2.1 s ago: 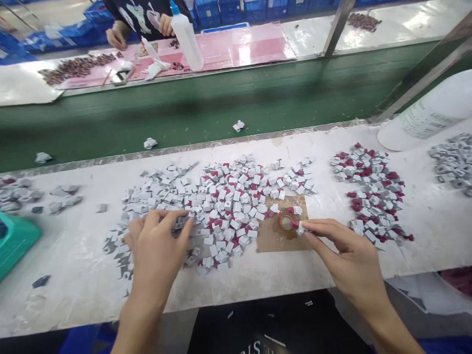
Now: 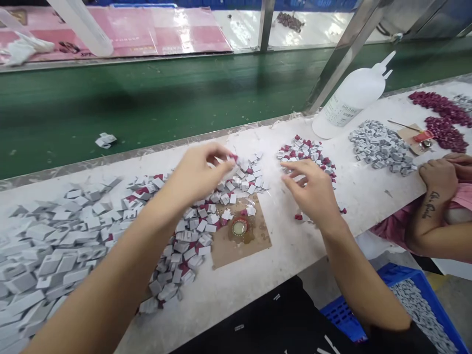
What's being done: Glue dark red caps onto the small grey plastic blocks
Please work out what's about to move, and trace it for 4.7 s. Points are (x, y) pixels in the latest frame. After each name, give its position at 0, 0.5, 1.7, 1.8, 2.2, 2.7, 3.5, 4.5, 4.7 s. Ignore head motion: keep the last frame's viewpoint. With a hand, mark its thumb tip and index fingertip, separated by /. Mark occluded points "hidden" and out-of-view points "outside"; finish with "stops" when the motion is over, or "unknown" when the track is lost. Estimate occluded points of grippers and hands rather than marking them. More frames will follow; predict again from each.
grey piece with dark red cap: (237, 160) (215, 121) (125, 150) stops
grey piece with dark red cap: hidden (294, 158) (230, 260) (232, 257) (234, 248) (247, 243) (253, 216) (127, 150) (127, 150)
small grey block: hidden hidden hidden hidden (169, 280) (218, 254) (243, 217) (121, 153) (121, 153)
grey piece with dark red cap: hidden hidden hidden hidden hidden hidden hidden (273, 186) (255, 207)
left hand: (237, 159)/(234, 162) (221, 113)/(213, 126) unknown
right hand: (282, 176)/(276, 164) (297, 165)/(290, 161) (257, 242)/(250, 240) (257, 241)/(248, 238) (255, 240)/(244, 238) (256, 237)/(253, 229) (272, 214)/(263, 203) (273, 187)/(281, 184) (256, 215)/(262, 213)

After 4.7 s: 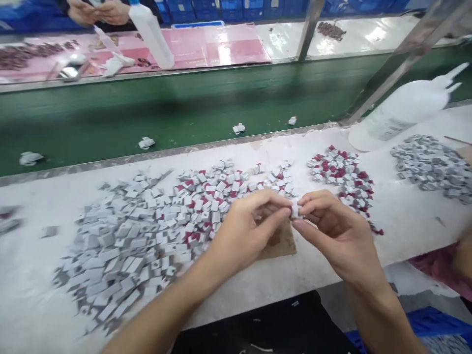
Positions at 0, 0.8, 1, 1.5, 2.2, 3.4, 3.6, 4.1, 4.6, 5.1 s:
grey piece with dark red cap: (295, 209) (278, 244) (273, 245) (276, 243) (288, 242) (252, 127) (244, 125) (224, 139) stops
small grey block: hidden (141, 263) (164, 283) (240, 274) (278, 239) (244, 138) (241, 128) (221, 142) stops
grey piece with dark red cap: (293, 120) (293, 120) (293, 120) (293, 120) (293, 120) (288, 176) (302, 215) (307, 231) (288, 232) (277, 237)
small grey block: hidden hidden hidden hidden hidden hidden hidden (153, 179) (216, 221) (250, 242)
left hand: (295, 211)/(299, 214) (166, 247)/(166, 248) (186, 259)/(174, 267) (252, 267)/(248, 260) (285, 238)/(283, 233) (257, 124)/(254, 124) (244, 142)/(245, 131) (166, 170)/(148, 182) (228, 222)/(220, 212) (257, 243)/(254, 236)
right hand: (297, 217)/(302, 215) (287, 240)/(284, 238) (284, 242)/(278, 238) (286, 239)/(277, 236) (288, 238)/(284, 229) (287, 181)/(290, 177) (306, 220)/(305, 215) (310, 234)/(308, 227) (292, 231)/(291, 226) (285, 239)/(278, 230)

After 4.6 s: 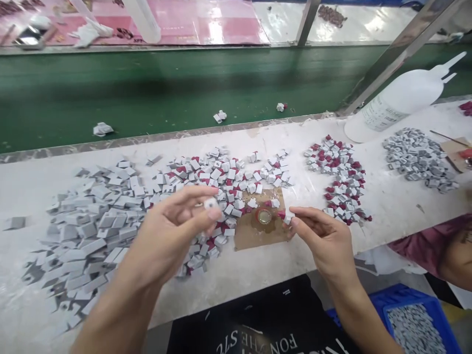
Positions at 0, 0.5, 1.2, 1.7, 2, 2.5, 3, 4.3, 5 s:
grey piece with dark red cap: (287, 215) (276, 222) (292, 211) (285, 210) (221, 153) (241, 103) (214, 106) stops
small grey block: (211, 205) (248, 227) (278, 209) (276, 209) (220, 165) (215, 135) (210, 109) stops
grey piece with dark red cap: (281, 106) (281, 106) (281, 106) (281, 106) (281, 106) (265, 122) (302, 217) (287, 216) (281, 211)
small grey block: hidden hidden hidden hidden hidden hidden hidden (260, 204) (277, 203)
left hand: (223, 207)/(214, 199) (253, 229)/(250, 224) (285, 213)/(283, 206) (282, 216)/(281, 209) (234, 174)/(229, 165) (247, 110)/(247, 110) (195, 138)/(210, 132) (263, 210)/(260, 206) (274, 212)/(279, 207)
right hand: (289, 217)/(287, 213) (281, 226)/(274, 217) (296, 210)/(291, 202) (282, 214)/(277, 205) (250, 140)/(237, 128) (262, 127)/(263, 124) (304, 220)/(305, 211) (288, 217)/(284, 206) (282, 212)/(275, 205)

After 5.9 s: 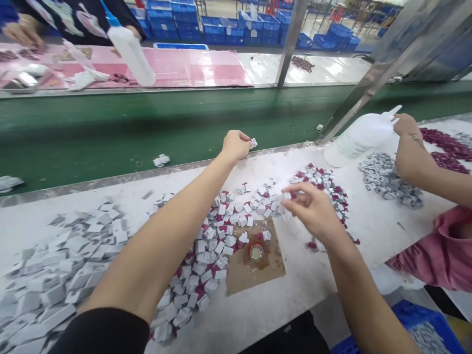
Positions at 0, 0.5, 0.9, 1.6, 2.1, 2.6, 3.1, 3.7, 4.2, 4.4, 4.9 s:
grey piece with dark red cap: (253, 144) (53, 224) stops
grey piece with dark red cap: (286, 196) (291, 227) (275, 263) (299, 274) (283, 277) (267, 272) (282, 274) (284, 283) (233, 165) (235, 147) (227, 155)
small grey block: hidden hidden hidden hidden (128, 314) (247, 340) (272, 325) (292, 330) hidden hidden hidden
grey piece with dark red cap: (319, 127) (319, 127) (319, 127) (319, 127) (319, 127) (319, 127) (319, 127) (319, 127) (252, 139) (249, 135) (280, 168)
left hand: (256, 140)/(252, 139) (263, 162)/(262, 161) (276, 253)/(278, 255) (160, 300)/(163, 284) (146, 304)/(143, 295) (244, 317)/(255, 311) (268, 272)/(269, 263) (286, 279)/(279, 272) (232, 168)/(231, 166) (235, 149)/(235, 147) (254, 150)/(260, 150)
right hand: (280, 198)/(280, 192) (290, 235)/(290, 226) (276, 274)/(274, 255) (301, 277)/(297, 267) (290, 278)/(286, 272) (275, 268)/(266, 266) (283, 265)/(279, 255) (280, 273)/(278, 267) (254, 144)/(242, 133) (246, 140)/(242, 135) (279, 172)/(285, 165)

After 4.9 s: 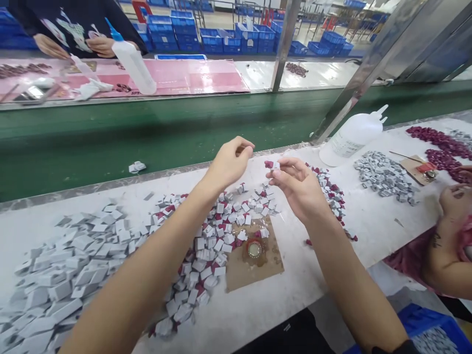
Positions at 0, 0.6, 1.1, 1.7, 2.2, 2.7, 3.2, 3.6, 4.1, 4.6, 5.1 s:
grey piece with dark red cap: (188, 159) (110, 177) stops
grey piece with dark red cap: (273, 166) (273, 290) (277, 290) (262, 276) (264, 271) (275, 274) (263, 257) (233, 157) (220, 162) (196, 172) (196, 172)
small grey block: hidden hidden hidden (243, 316) (247, 309) (260, 277) (254, 260) (231, 229) (209, 198) (192, 175) (192, 175)
grey piece with dark red cap: hidden (286, 162) (286, 162) (286, 162) (286, 162) (286, 162) (286, 162) (253, 147) (267, 157) (244, 281) (271, 294)
left hand: (250, 151)/(255, 151) (221, 272)/(228, 257) (93, 281)/(91, 281) (240, 309)/(245, 323) (246, 303)/(254, 302) (266, 263)/(267, 259) (259, 254)/(264, 247) (230, 161)/(229, 158) (245, 144)/(243, 140) (262, 260)/(265, 260) (118, 299)/(121, 287)
right hand: (271, 169)/(278, 164) (284, 284)/(280, 271) (282, 278)/(281, 268) (268, 265)/(262, 260) (271, 263)/(266, 258) (278, 265)/(274, 253) (263, 257)/(256, 246) (250, 148)/(243, 141) (268, 153)/(268, 153) (265, 259)/(258, 247) (285, 279)/(282, 270)

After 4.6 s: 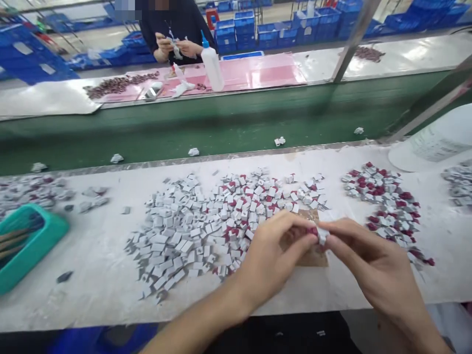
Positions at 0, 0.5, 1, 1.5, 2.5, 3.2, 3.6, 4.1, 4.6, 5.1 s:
grey piece with dark red cap: (320, 235) (329, 263) (323, 244) (337, 243) (338, 199) (299, 138) (281, 143) stops
small grey block: hidden hidden (250, 243) (302, 238) (297, 205) (284, 165) (278, 145) stops
grey piece with dark red cap: (358, 131) (358, 131) (358, 131) (358, 131) (358, 131) (321, 184) (346, 238) (334, 234) (324, 237) (320, 237)
small grey block: hidden hidden hidden hidden hidden hidden hidden hidden (281, 262) (299, 270)
left hand: (319, 235)/(322, 236) (200, 234)/(200, 228) (251, 246)/(244, 240) (300, 240)/(298, 235) (298, 206)/(293, 200) (301, 136)/(294, 134) (268, 168)/(271, 162) (203, 199)/(200, 198) (278, 264)/(287, 260) (294, 273)/(306, 265)
right hand: (323, 236)/(316, 224) (336, 262)/(330, 255) (324, 246)/(316, 238) (325, 243)/(322, 230) (306, 184)/(298, 167) (316, 185)/(316, 182) (350, 246)/(349, 236) (333, 242)/(334, 232) (324, 243)/(319, 234) (320, 242)/(314, 233)

